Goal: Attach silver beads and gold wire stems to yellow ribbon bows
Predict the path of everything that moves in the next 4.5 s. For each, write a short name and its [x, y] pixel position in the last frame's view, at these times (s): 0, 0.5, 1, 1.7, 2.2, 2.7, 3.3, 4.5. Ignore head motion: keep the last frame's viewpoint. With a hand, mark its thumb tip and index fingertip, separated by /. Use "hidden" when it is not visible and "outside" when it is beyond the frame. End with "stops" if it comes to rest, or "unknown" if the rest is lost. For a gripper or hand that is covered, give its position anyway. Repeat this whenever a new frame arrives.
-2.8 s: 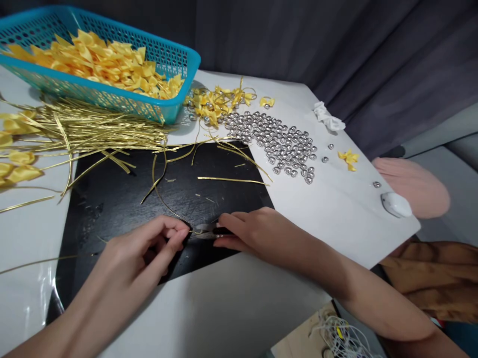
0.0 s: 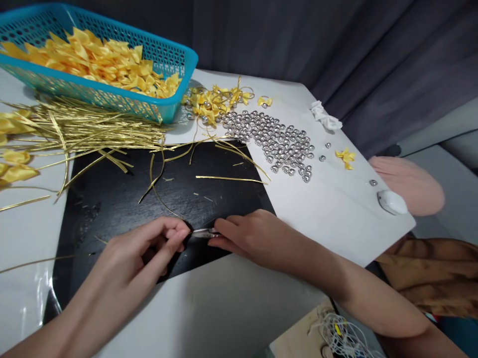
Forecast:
pink thread snips: [208, 234] [206, 236] [205, 236] [204, 237] [204, 236] [206, 227] [215, 211] [199, 225]
left hand: [188, 237]/[186, 244] [188, 235]/[185, 242] [188, 233]/[186, 241] [187, 237]/[187, 242] [186, 236]/[185, 236] [185, 231]/[178, 234] [185, 230]/[184, 236] [183, 244]/[188, 240]
right hand: [207, 244]/[224, 238] [203, 248]/[222, 238] [202, 250]/[221, 240] [199, 249]/[218, 241] [200, 246]/[216, 240] [204, 237]/[220, 234] [215, 207]/[233, 234] [194, 222]/[226, 239]

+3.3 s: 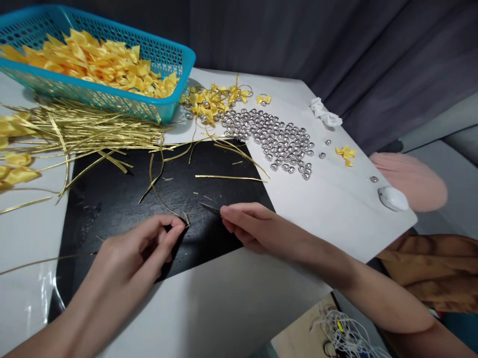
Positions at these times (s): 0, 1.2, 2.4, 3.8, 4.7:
pink thread snips: [214, 210] [199, 224] [239, 196] [244, 199] [244, 199]
left hand: [185, 229]/[185, 235] [183, 243]/[188, 239] [208, 249]/[204, 219] [209, 355]/[225, 305] outside
right hand: [215, 206]/[233, 232] [194, 221]/[226, 237] [228, 198]/[244, 205] outside/[234, 292] outside/[264, 352]

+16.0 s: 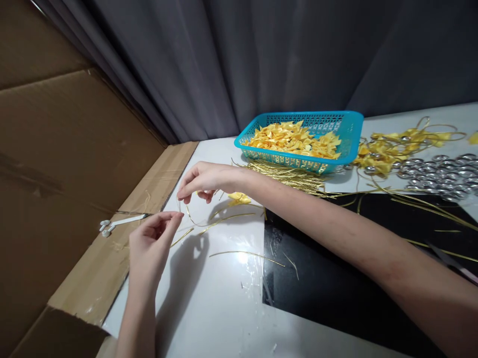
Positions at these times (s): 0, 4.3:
right hand: [179, 198]/[182, 202] [113, 226]/[117, 231]

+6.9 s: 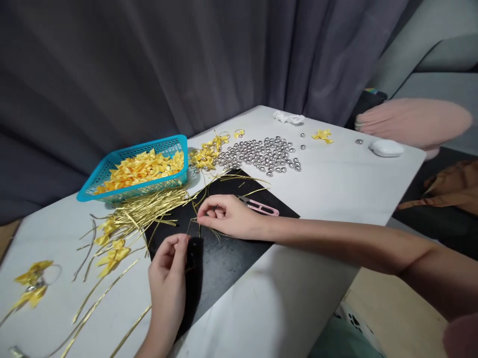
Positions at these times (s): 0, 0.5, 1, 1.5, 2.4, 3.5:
left hand: [191, 234]/[188, 240] [188, 232]/[186, 240] [185, 231]/[184, 241] [183, 232]/[182, 243] [181, 235]/[182, 241] [190, 234]/[191, 245]
right hand: [196, 224]/[201, 223] [207, 226]/[212, 225] [212, 211]/[218, 216] [210, 204]/[221, 219] [206, 213]/[209, 225] [202, 218]/[205, 215]

